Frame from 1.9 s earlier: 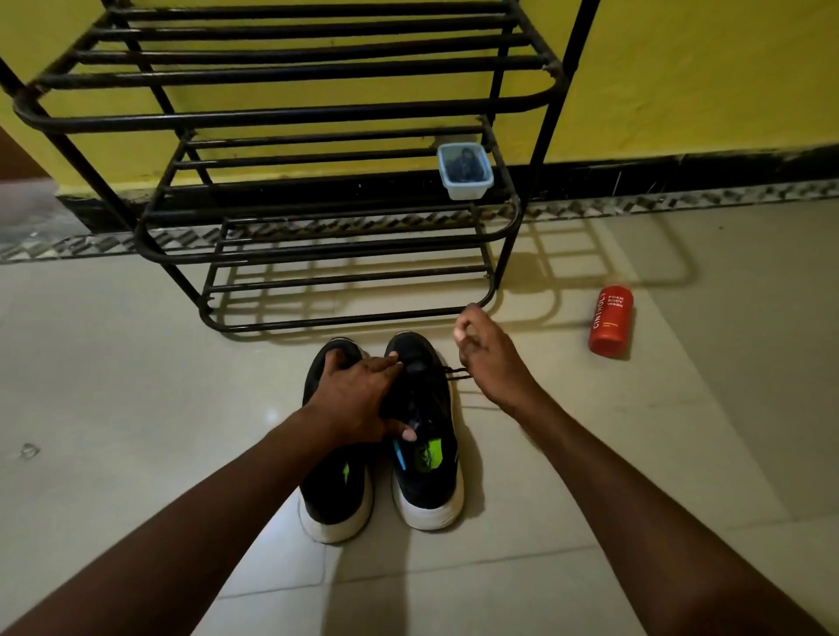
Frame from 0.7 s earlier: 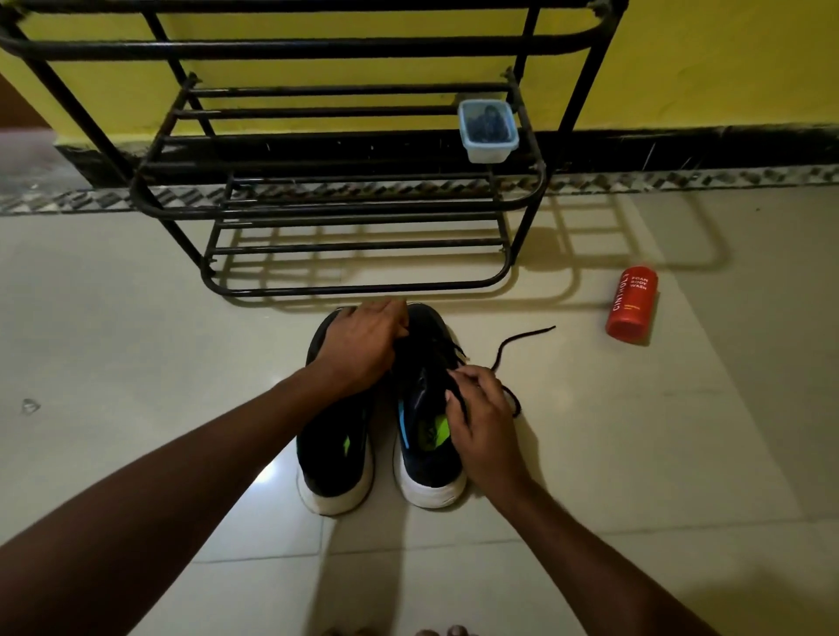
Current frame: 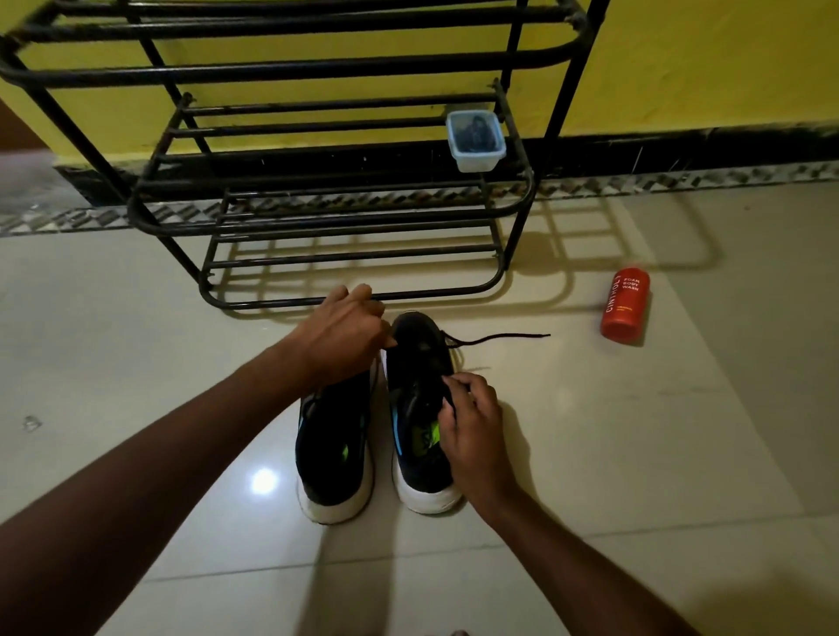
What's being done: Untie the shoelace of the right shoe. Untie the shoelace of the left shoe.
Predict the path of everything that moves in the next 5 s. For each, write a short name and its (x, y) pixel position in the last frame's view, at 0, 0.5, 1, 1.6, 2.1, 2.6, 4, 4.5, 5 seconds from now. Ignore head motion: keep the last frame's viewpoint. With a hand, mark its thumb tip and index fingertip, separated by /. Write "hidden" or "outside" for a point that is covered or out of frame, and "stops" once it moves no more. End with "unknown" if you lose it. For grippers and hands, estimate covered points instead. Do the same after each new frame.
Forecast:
black sneaker with white sole: (421, 413) (420, 413) (421, 412) (424, 413) (445, 417) (445, 417) (439, 421) (452, 405) (446, 399)
black shoelace: (448, 341) (409, 311) (389, 302) (412, 328) (517, 352) (542, 399) (562, 399) stops
left hand: (393, 337)/(388, 333) (421, 266)/(412, 275) (408, 299)/(403, 324) (426, 332)/(408, 348) (551, 304)/(558, 311) (548, 389)/(560, 374) (438, 405)/(441, 375) (440, 416)/(441, 382) (312, 416)/(316, 391)
right hand: (447, 400)/(443, 381) (449, 404)/(446, 388) (450, 405)/(447, 384) (443, 402)/(442, 385) (536, 383)/(525, 371) (586, 418)/(587, 409) (477, 405)/(486, 393) (476, 415)/(483, 391) (405, 408)/(411, 383)

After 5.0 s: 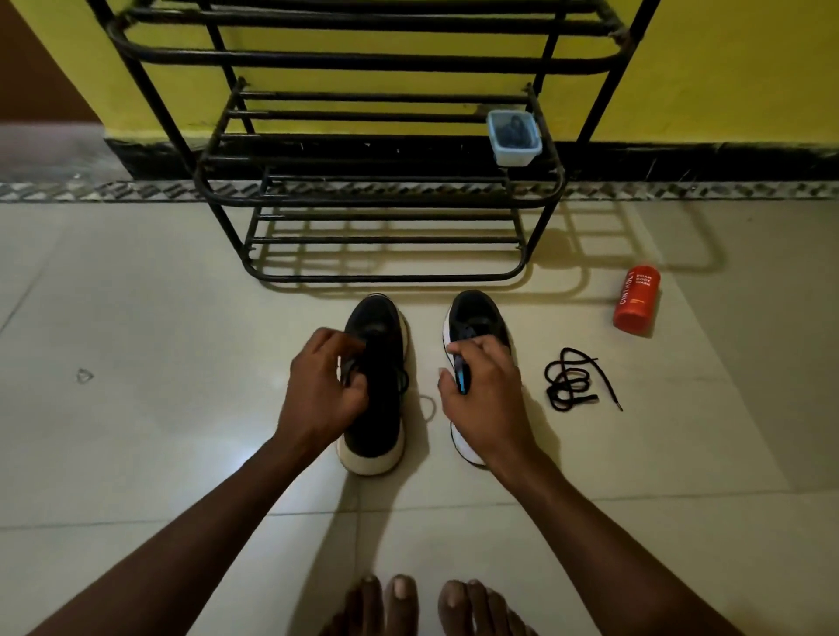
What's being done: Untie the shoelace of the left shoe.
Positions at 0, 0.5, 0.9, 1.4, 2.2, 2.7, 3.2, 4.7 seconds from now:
black sneaker with white sole: (375, 383) (387, 382) (393, 381) stops
black shoelace: (388, 374) (388, 374) (349, 358) (374, 349) (381, 347) (387, 340) (381, 340) (359, 329)
left hand: (360, 373)/(364, 352) (373, 377)/(377, 361) (349, 345)/(353, 352) (380, 377)/(392, 357) (378, 346)/(377, 347) (385, 335)/(388, 338) (383, 308)/(377, 322) (346, 306)/(344, 310)
right hand: (444, 370)/(449, 349) (403, 397)/(417, 354) (419, 402)/(429, 359) (416, 399)/(425, 351) stops

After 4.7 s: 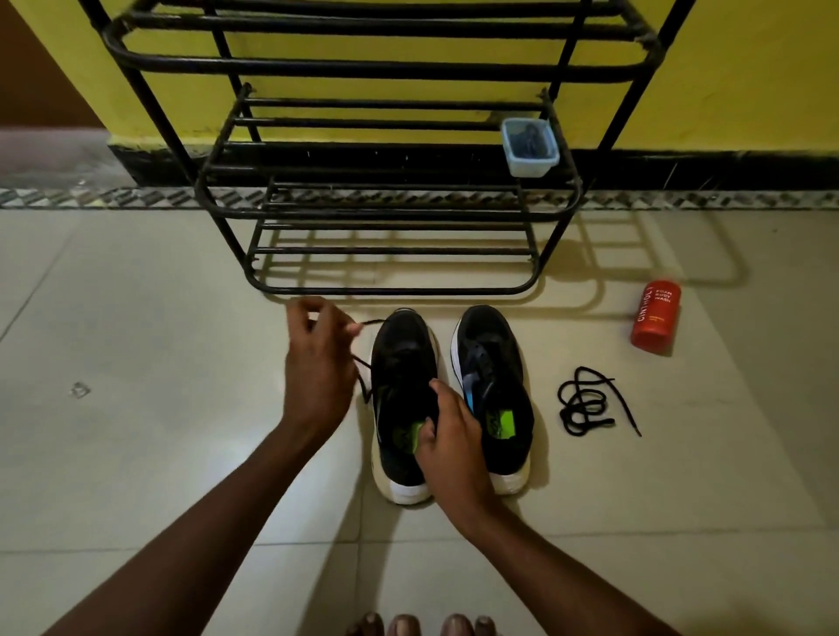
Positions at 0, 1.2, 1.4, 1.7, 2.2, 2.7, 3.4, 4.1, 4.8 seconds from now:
black shoelace: (363, 354) (394, 372) (400, 368) (405, 359) (410, 360) (447, 358) (412, 367) (413, 365) (377, 368)
left hand: (350, 326)/(348, 331) (398, 412)/(395, 359) (397, 413)/(394, 359) (399, 414)/(394, 357) (399, 411)/(395, 357) (399, 414)/(394, 360) (408, 371)/(404, 363) (398, 372)/(401, 370) (373, 333)/(376, 353)
right hand: (430, 421)/(434, 376) (404, 372)/(406, 369) (407, 362)/(413, 369) (414, 347)/(426, 349) (417, 357)/(429, 360) (458, 322)/(468, 341) (429, 419)/(423, 379) (432, 420)/(431, 379) (432, 426)/(433, 382)

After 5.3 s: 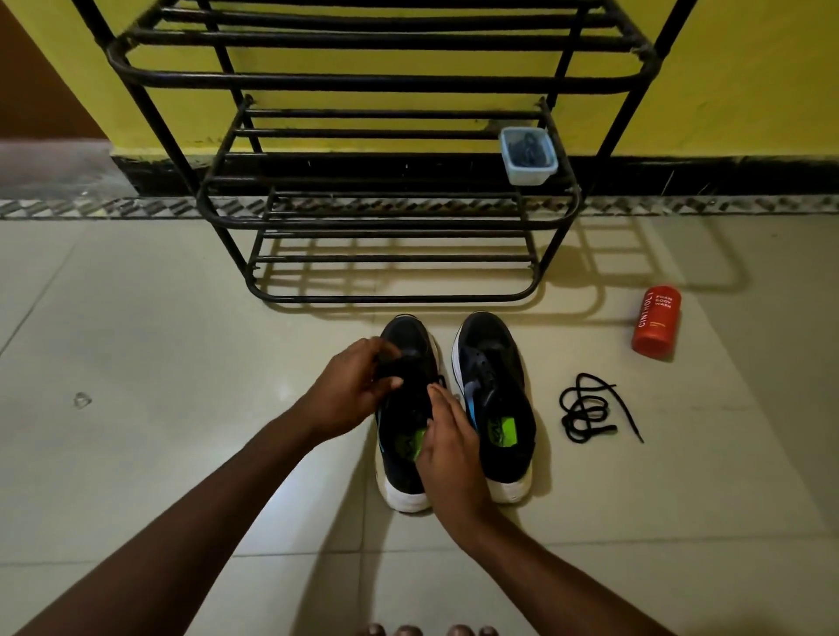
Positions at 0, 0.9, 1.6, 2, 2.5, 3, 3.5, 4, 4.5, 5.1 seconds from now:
black shoelace: (391, 374) (379, 391) (358, 374) (413, 360) (437, 364) (444, 350) (437, 373) (402, 377) (389, 379) (369, 396)
left hand: (396, 375)/(398, 358) (399, 411)/(390, 344) (394, 415)/(388, 362) (394, 417)/(387, 363) (394, 415)/(387, 364) (395, 415)/(388, 363) (403, 409)/(394, 362) (407, 372)/(410, 363) (394, 365)/(384, 358) (388, 338)/(388, 347)
right hand: (432, 434)/(435, 390) (430, 425)/(434, 382) (413, 377)/(408, 367) (437, 355)/(416, 352) (451, 322)/(452, 333) (465, 323)/(463, 331) (440, 373)/(437, 361) (418, 407)/(426, 392) (428, 426)/(433, 388) (432, 425)/(437, 383)

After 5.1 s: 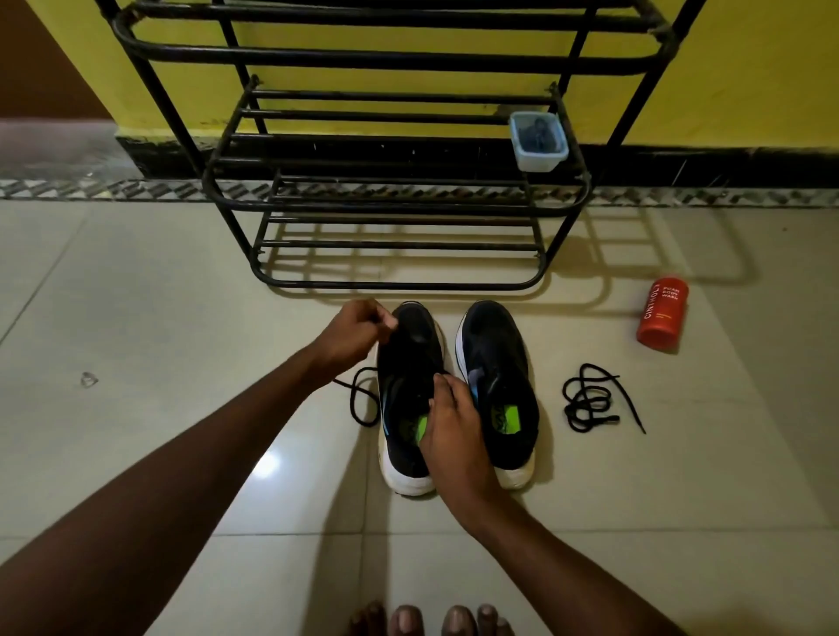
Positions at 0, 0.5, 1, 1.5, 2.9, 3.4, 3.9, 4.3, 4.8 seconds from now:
black shoelace: (372, 380) (370, 383) (370, 382) (368, 361) (421, 347) (442, 344) (447, 335) (441, 358) (453, 355)
left hand: (393, 323)/(392, 332) (392, 294)/(390, 305) (401, 299)/(395, 314) (376, 310)/(366, 313) (408, 414)/(398, 338) stops
right hand: (435, 410)/(441, 369) (430, 410)/(440, 368) (434, 416)/(441, 366) (404, 405)/(403, 374) (424, 346)/(421, 349) (434, 330)/(441, 343) (447, 303)/(447, 313) (429, 357)/(440, 360) (453, 334)/(447, 349)

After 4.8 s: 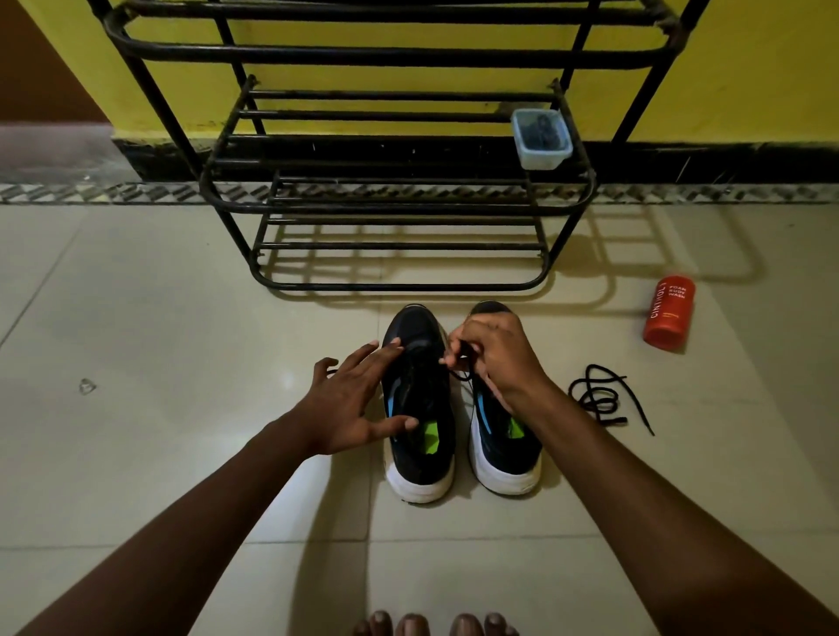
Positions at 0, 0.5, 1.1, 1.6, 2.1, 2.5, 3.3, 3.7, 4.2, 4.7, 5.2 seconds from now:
black shoelace: (458, 359) (421, 359) (403, 356) (393, 364) (371, 378) (366, 376) (360, 375) (355, 380) (358, 377) (351, 381) (414, 351)
left hand: (413, 418)/(401, 341) (409, 379)/(404, 341) (404, 338)/(397, 324) (419, 347)/(422, 344) (420, 344)/(411, 345) (399, 311)/(399, 321) (381, 278)/(391, 302) (401, 347)/(393, 339) (405, 353)/(395, 342) (366, 334)/(361, 331) (407, 431)/(402, 337)
right hand: (457, 338)/(451, 353) (440, 368)/(446, 350) (429, 397)/(437, 377) (433, 400)/(441, 375) (438, 412)/(446, 372) (439, 412)/(449, 374) (435, 412)/(448, 377) (437, 409)/(456, 365) (441, 405)/(457, 361) (434, 408)/(452, 361) (426, 374)/(423, 334)

